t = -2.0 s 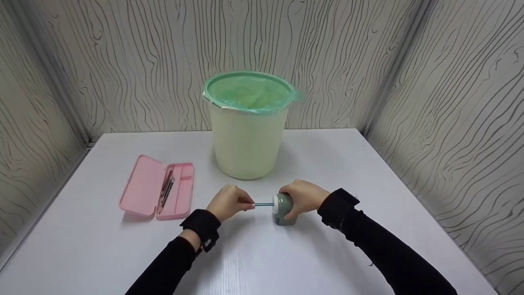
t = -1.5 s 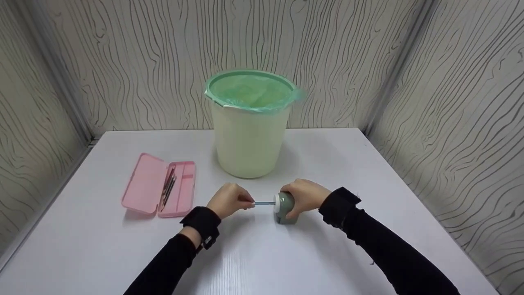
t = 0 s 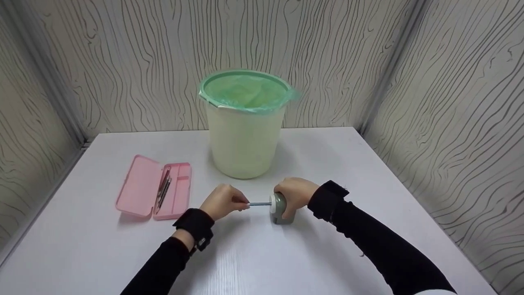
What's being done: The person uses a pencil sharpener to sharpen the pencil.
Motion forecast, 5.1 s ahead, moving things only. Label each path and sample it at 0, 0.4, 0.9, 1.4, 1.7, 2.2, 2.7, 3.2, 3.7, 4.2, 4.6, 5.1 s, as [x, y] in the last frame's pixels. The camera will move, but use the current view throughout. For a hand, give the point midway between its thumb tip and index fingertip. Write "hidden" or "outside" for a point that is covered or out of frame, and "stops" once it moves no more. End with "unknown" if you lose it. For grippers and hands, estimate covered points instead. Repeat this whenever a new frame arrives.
blue pencil: [260, 204] [259, 204] [258, 204] [259, 205] [256, 204] [243, 205] [241, 198] [241, 188] [247, 179] [253, 177] [256, 178] [258, 179]
left hand: [256, 214] [255, 214] [254, 214] [253, 215] [248, 215] [236, 216] [234, 213] [237, 205] [243, 199] [252, 199] [255, 200] [258, 202]
right hand: [288, 216] [288, 216] [288, 216] [288, 216] [288, 216] [287, 216] [287, 215] [287, 215] [283, 206] [272, 189] [267, 185] [262, 189]

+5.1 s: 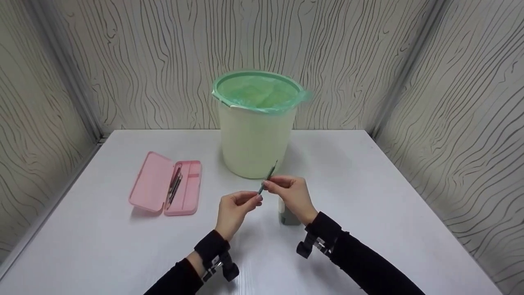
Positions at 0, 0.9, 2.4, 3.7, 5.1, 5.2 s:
blue pencil: [267, 179] [257, 191] [243, 190] [222, 193] [178, 190] [178, 190]
left hand: [267, 202] [260, 197] [240, 201] [225, 200] [145, 185] [145, 185]
right hand: [271, 189] [265, 202] [263, 200] [232, 193] [187, 189] [188, 188]

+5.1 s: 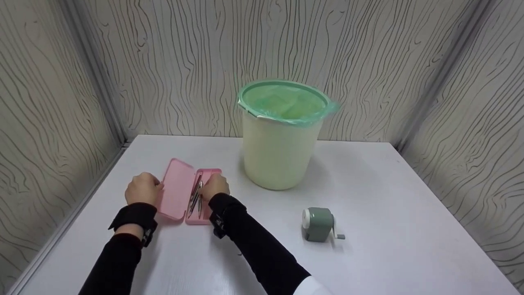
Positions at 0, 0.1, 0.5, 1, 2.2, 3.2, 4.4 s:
left hand: [167, 192] [167, 192] [167, 192] [168, 192] [169, 190] [252, 215] [283, 236]
right hand: [208, 198] [209, 197] [210, 196] [208, 194] [206, 202] [273, 223] [311, 227]

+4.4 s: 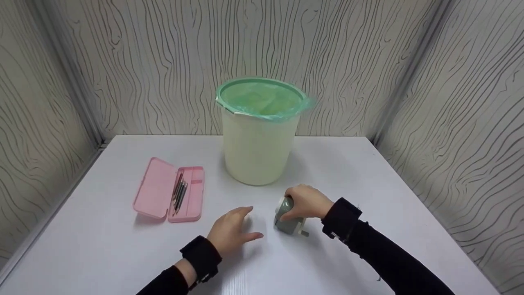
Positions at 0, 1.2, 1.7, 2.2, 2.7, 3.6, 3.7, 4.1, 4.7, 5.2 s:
green hand-crank pencil sharpener: [289, 216] [269, 209] [264, 208] [260, 218] [261, 221] [259, 217] [259, 217] [258, 219] stops
left hand: [263, 228] [277, 222] [271, 221] [268, 229] [268, 231] [267, 228] [266, 229] [263, 230] stops
right hand: [291, 219] [273, 214] [268, 207] [273, 219] [271, 225] [267, 226] [267, 227] [264, 228] [269, 236] [267, 237]

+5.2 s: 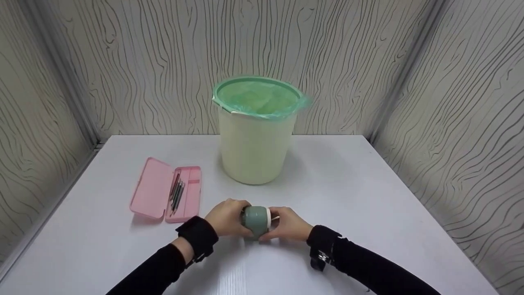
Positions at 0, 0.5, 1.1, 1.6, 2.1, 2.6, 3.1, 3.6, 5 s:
clear plastic shavings drawer: hidden hidden hidden hidden [267, 230] [273, 227] [280, 225] [287, 208] [284, 89]
right hand: [265, 237] [266, 237] [268, 238] [268, 238] [268, 237] [280, 235] [292, 232] [299, 216] [296, 98]

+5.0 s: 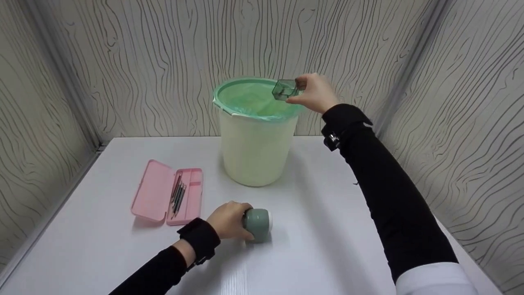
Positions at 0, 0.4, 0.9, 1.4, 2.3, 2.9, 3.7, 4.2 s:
clear plastic shavings drawer: [285, 90] [279, 93] [269, 93] [269, 92] [268, 91] [278, 90] [287, 106] [293, 155]
right hand: [297, 99] [291, 100] [279, 91] [273, 96] [279, 91] [290, 99] [301, 119] [308, 165]

